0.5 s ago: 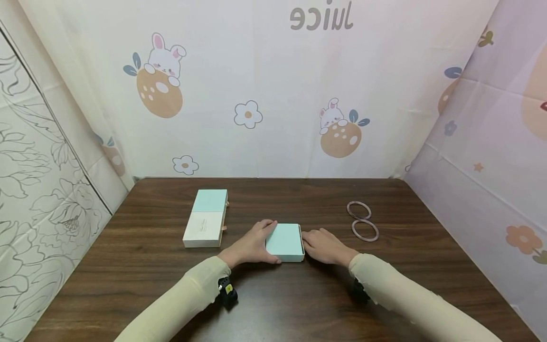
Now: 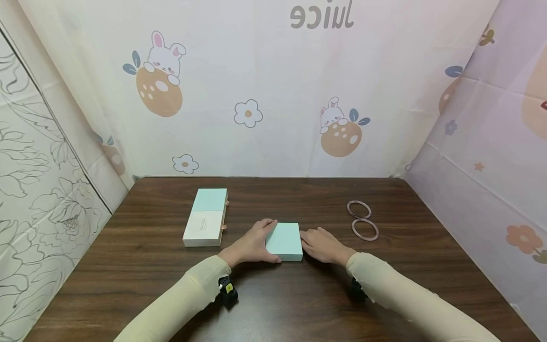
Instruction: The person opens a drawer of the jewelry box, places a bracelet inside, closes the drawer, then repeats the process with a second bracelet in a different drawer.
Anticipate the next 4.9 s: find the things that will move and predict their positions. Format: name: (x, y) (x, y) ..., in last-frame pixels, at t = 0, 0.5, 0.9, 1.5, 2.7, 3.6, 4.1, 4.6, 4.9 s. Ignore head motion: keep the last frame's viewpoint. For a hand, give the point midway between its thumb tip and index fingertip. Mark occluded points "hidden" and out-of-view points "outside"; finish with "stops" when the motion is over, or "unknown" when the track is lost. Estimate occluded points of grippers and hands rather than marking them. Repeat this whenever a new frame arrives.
mint green jewelry box: (285, 241) (284, 242) (284, 241) (283, 241) (283, 237) (282, 225) (281, 215) (281, 203) (281, 196)
left hand: (288, 240) (287, 239) (280, 242) (282, 246) (282, 242) (281, 231) (281, 222) (281, 209) (282, 202)
right hand: (306, 241) (312, 242) (313, 231) (303, 232) (306, 232) (303, 220) (302, 210) (301, 200) (300, 192)

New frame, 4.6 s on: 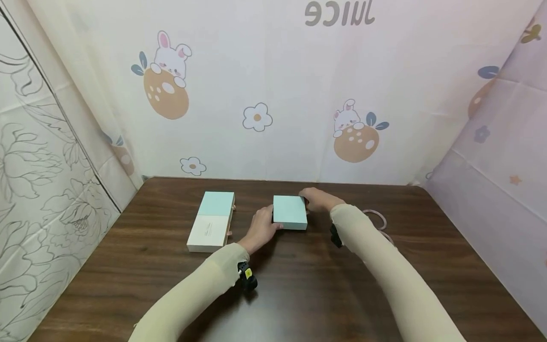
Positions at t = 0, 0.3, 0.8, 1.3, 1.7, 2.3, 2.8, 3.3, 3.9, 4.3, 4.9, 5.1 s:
mint green jewelry box: (290, 212) (290, 205) (290, 196) stops
left hand: (290, 218) (291, 210) (291, 201) (291, 198) (290, 197) (290, 198) (280, 192) (277, 192) (241, 207) (216, 225) (203, 239) (204, 238)
right hand: (311, 208) (311, 199) (309, 190) (308, 186) (307, 186) (310, 185) (315, 183) (311, 183) (291, 198) (271, 213) (243, 238) (239, 241)

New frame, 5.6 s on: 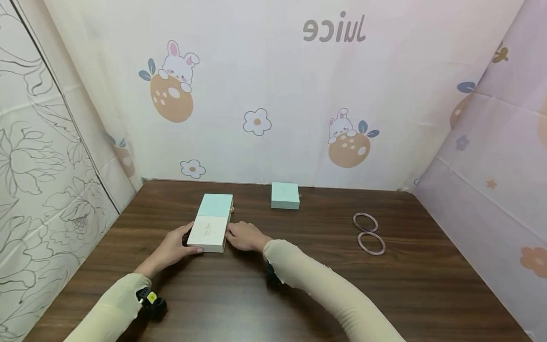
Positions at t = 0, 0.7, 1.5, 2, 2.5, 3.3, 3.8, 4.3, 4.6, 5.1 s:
white jewelry box: (208, 234) (207, 235) (221, 235) (235, 236) (258, 237) (283, 241) (286, 244) stops
left hand: (206, 235) (206, 236) (218, 237) (233, 237) (255, 238) (281, 243) (285, 247) (286, 248) (281, 242) (284, 240)
right hand: (236, 238) (236, 237) (249, 237) (262, 237) (283, 238) (307, 242) (310, 245) stops

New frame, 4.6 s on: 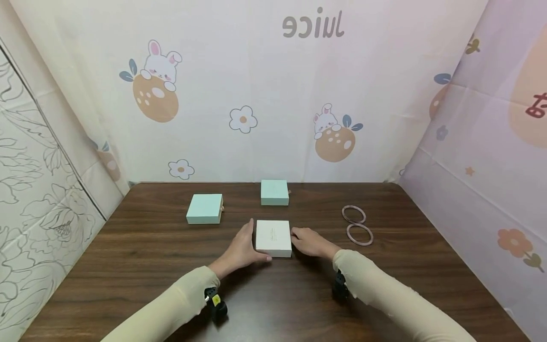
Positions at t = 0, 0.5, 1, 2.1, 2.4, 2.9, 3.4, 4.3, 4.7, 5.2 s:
right hand: (299, 241) (299, 240) (300, 240) (304, 241) (305, 240) (305, 241) (307, 240) (310, 241) stops

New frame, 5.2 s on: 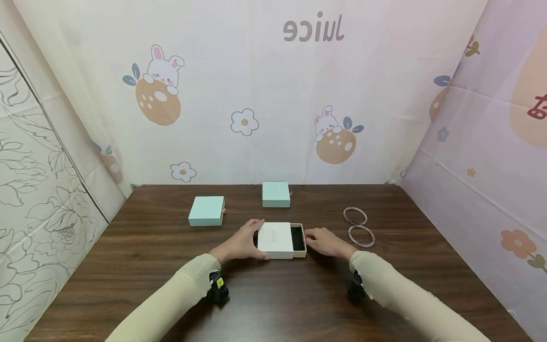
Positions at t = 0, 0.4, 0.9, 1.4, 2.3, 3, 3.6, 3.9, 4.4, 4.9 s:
right hand: (315, 243) (317, 242) (318, 243) (321, 243) (325, 243) (326, 243) (332, 240) (343, 235) (364, 229) (379, 230)

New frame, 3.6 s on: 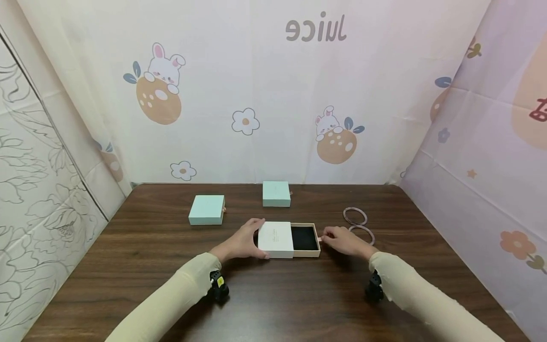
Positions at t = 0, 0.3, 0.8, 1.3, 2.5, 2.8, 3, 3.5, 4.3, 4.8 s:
pale purple bracelet: (362, 236) (362, 236) (362, 236) (362, 236) (361, 237) (360, 237) (357, 237) (354, 235) (342, 233) (335, 233)
right hand: (332, 240) (343, 235) (365, 229) (379, 230) (379, 236) (377, 236) (374, 236) (372, 235) (359, 232) (352, 231)

